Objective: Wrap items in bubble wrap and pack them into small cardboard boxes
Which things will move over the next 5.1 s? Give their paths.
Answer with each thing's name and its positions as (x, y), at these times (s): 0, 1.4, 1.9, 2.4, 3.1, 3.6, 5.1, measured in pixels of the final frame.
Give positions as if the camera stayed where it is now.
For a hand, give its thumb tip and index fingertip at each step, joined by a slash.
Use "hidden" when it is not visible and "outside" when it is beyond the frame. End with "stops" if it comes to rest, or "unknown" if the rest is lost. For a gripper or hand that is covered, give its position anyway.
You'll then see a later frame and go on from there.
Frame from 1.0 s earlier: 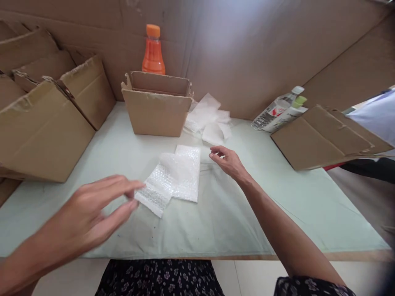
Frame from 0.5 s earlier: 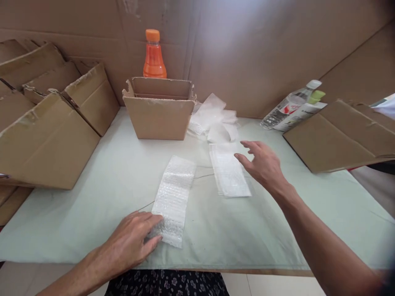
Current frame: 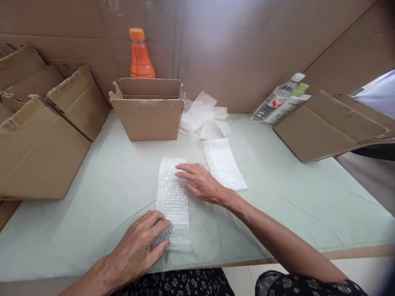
clear bubble wrap strip: (172, 204) (166, 233) (166, 233) (166, 233) (166, 233) (166, 233) (167, 192)
thin white wrap sheet: (214, 129) (222, 161) (188, 199) (173, 177) (169, 172) (167, 173) (167, 169)
left hand: (162, 239)/(172, 229) (204, 175)/(187, 132) (185, 224)/(177, 191) (163, 203)/(161, 181) (151, 180)/(150, 172) (157, 202)/(156, 185) (155, 199)/(158, 182)
right hand: (184, 183)/(177, 177) (259, 141)/(242, 148) (197, 166)/(193, 173) (165, 146)/(161, 150) (177, 208)/(171, 196) (167, 202)/(168, 203) (179, 206)/(176, 193)

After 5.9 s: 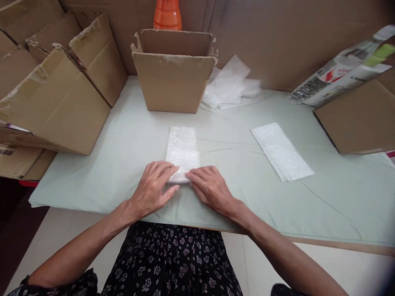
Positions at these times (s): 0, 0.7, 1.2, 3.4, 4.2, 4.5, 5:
small cardboard box with red and orange packets: (174, 74) (174, 74) (174, 74) (178, 143) (179, 138) (165, 134) (202, 154)
clear bubble wrap strip: (183, 160) (188, 171) (181, 187) (167, 153) (170, 150) stops
thin white wrap sheet: (183, 146) (192, 166) (186, 180) (172, 153) stops
left hand: (175, 182)/(179, 169) (167, 179)/(159, 164) (181, 185)/(174, 164) (138, 168)/(150, 169) (128, 163)/(99, 131) (142, 162)/(137, 153) (173, 175)/(167, 164)
right hand: (192, 182)/(185, 178) (193, 177)/(189, 170) (197, 179)/(192, 180) (173, 156)/(177, 154) (245, 132)/(234, 124) (200, 168)/(199, 155) (245, 207)/(268, 160)

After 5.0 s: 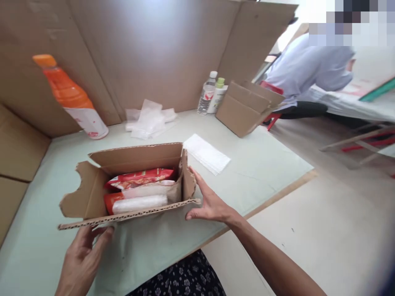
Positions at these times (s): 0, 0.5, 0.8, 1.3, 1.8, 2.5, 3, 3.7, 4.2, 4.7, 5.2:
small cardboard box with red and orange packets: (133, 189) (235, 171) (325, 154) (236, 138) stops
small cardboard box with white and purple packs: outside outside outside outside outside outside (89, 221) (69, 142) (62, 130) stops
long bubble wrap pouch: (207, 154) (207, 154) (207, 154) (207, 154) (190, 157) (134, 125) (134, 125) (134, 125) (134, 125) (134, 125) (137, 129)
left hand: (111, 226)/(107, 215) (193, 193)/(186, 172) (196, 207)/(200, 197) (173, 217)/(177, 212) (139, 219)/(148, 211) outside outside (71, 170)/(59, 164) (73, 169)/(55, 163) (73, 170)/(58, 162) (73, 170)/(59, 162)

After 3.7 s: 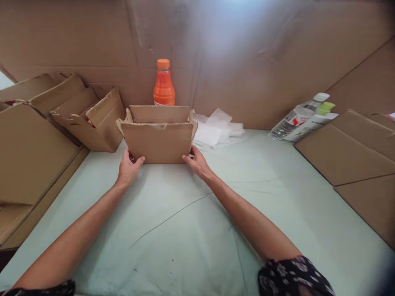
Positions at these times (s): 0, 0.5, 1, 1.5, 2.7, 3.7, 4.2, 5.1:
small cardboard box with white and purple packs: (159, 137) (163, 127) stops
long bubble wrap pouch: (208, 135) (208, 135) (208, 135) (204, 137) (199, 189) (199, 189) (199, 189) (145, 205)
white wrap sheet: hidden hidden hidden hidden hidden (205, 129) (215, 119) (202, 180)
left hand: (144, 158)/(135, 149) (142, 156)/(131, 147) (142, 157)/(133, 147) (142, 158)/(134, 147) (144, 148)/(137, 140) (146, 160)/(139, 149) (147, 160)/(140, 149) (107, 196)/(117, 192)
right hand: (184, 157)/(183, 146) (215, 135)/(216, 129) (215, 134)/(214, 129) (216, 137)/(216, 132) (199, 145)/(194, 137) (205, 146)/(197, 139) (233, 130)/(231, 126) (220, 169)/(219, 165)

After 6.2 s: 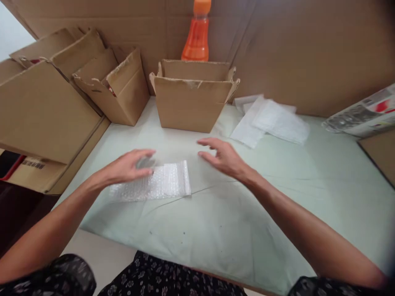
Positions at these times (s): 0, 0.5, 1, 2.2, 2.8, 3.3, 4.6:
long bubble wrap pouch: (151, 183) (166, 183) (186, 193) (187, 189) (232, 201) (205, 196) (214, 174)
left hand: (152, 168)/(154, 150) (140, 189)/(141, 175) (172, 102)/(163, 87) (158, 193)/(167, 191) (188, 212)/(195, 205) (188, 187)/(189, 168) (184, 167)/(184, 167)
right hand: (198, 150)/(194, 141) (205, 188)/(206, 190) (224, 119)/(230, 105) (256, 202)/(247, 194) (299, 214)/(303, 202) (228, 205)/(221, 189) (247, 172)/(247, 156)

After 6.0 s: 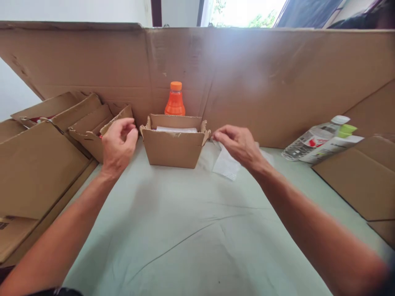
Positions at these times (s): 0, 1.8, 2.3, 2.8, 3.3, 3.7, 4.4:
small cardboard box with white and purple packs: (174, 144) outside (377, 188) hidden hidden hidden hidden
small cardboard box with red snack bags: (99, 133) (99, 133) (99, 133) (99, 133) (108, 134) (160, 203) (183, 210)
left hand: (141, 130)/(139, 122) (323, 262)/(322, 227) (255, 270)/(264, 261) (172, 219)/(180, 206) (111, 139)/(114, 139) (104, 252)/(73, 235) unknown
right hand: (210, 133)/(208, 137) (388, 246)/outside (338, 206)/(392, 212) (247, 223)/(241, 210) (224, 227)/(218, 213) (212, 241)/(211, 218) (211, 253)/(211, 245)

